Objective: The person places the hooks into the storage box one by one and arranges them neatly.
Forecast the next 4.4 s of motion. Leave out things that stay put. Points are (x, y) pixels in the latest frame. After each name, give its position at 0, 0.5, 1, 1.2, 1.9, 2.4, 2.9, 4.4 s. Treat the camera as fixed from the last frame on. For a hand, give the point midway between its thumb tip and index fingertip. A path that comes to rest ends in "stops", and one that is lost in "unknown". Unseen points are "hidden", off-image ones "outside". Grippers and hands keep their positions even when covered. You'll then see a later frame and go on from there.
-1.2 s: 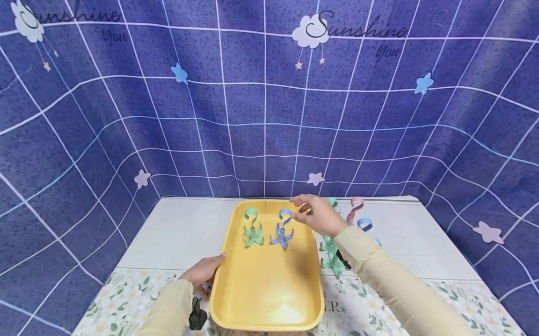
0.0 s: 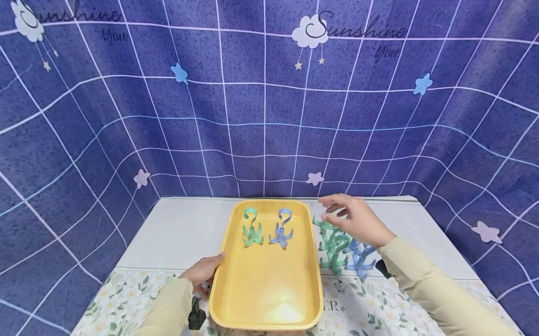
blue plastic claw hook: (362, 261) (362, 261) (362, 261) (362, 261) (362, 261) (362, 261) (364, 261) (371, 250)
right hand: (314, 209) (331, 209) (347, 212) (353, 215) (365, 233) (364, 243) (366, 244) (371, 231)

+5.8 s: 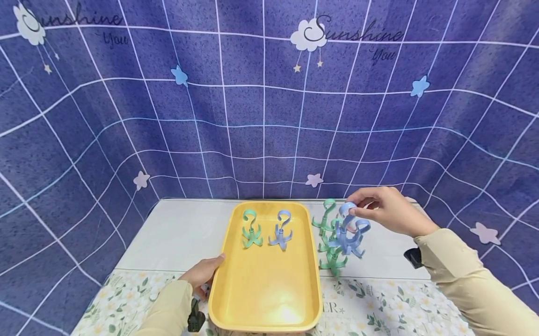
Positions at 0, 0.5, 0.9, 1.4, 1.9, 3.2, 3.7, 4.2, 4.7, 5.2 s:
blue plastic claw hook: (342, 231) (320, 231) (301, 232) (283, 236) (271, 244) (252, 252) stops
right hand: (342, 209) (319, 210) (301, 212) (280, 219) (266, 224) (245, 235) (243, 237) (242, 238) (243, 238) (246, 234)

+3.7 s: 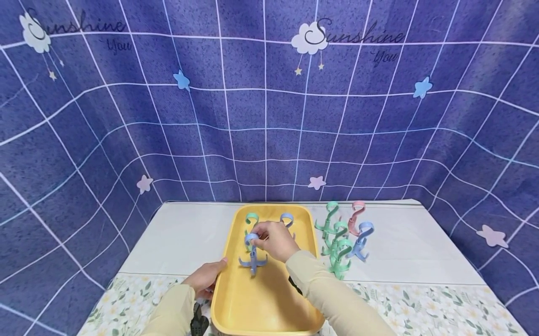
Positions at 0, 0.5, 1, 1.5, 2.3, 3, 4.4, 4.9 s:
right hand: (245, 240) (245, 242) (245, 241) (248, 238) (268, 227) (294, 222) (337, 236) (338, 244)

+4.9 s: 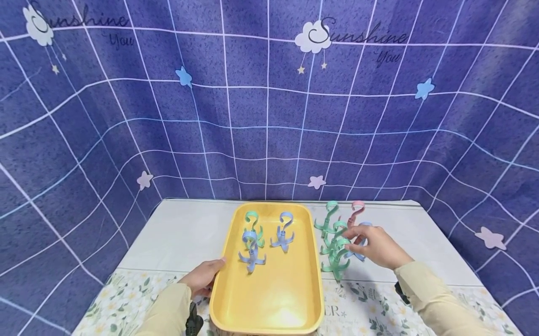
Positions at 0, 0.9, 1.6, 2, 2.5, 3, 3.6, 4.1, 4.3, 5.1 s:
green plastic claw hook: (337, 259) (336, 253) (332, 241) (324, 237) (310, 238) (299, 241) (293, 244) (287, 250) (285, 252) (284, 255)
right hand: (338, 243) (336, 236) (335, 222) (327, 216) (310, 218) (300, 220) (292, 226) (284, 232) (282, 234) (279, 239)

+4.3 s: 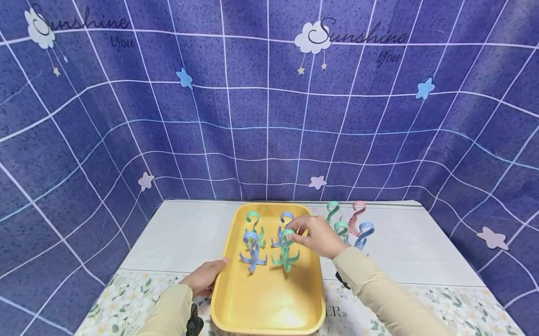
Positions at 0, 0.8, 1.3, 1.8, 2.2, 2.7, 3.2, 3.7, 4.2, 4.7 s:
right hand: (282, 234) (280, 239) (281, 239) (284, 236) (295, 229) (309, 226) (328, 220) (349, 219) (361, 220) (363, 226)

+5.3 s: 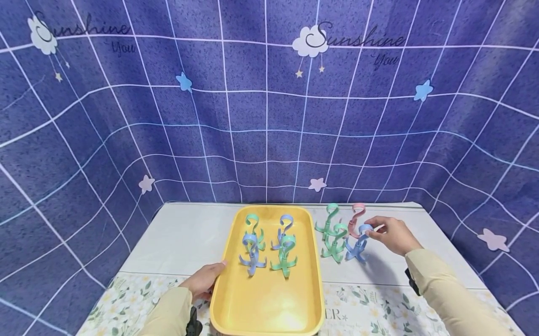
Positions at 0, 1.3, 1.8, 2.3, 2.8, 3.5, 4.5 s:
blue plastic claw hook: (360, 244) (366, 246) (366, 245) (358, 248) (342, 251) (317, 252) (275, 265)
right hand: (360, 230) (364, 231) (365, 228) (358, 227) (344, 227) (318, 231) (268, 249)

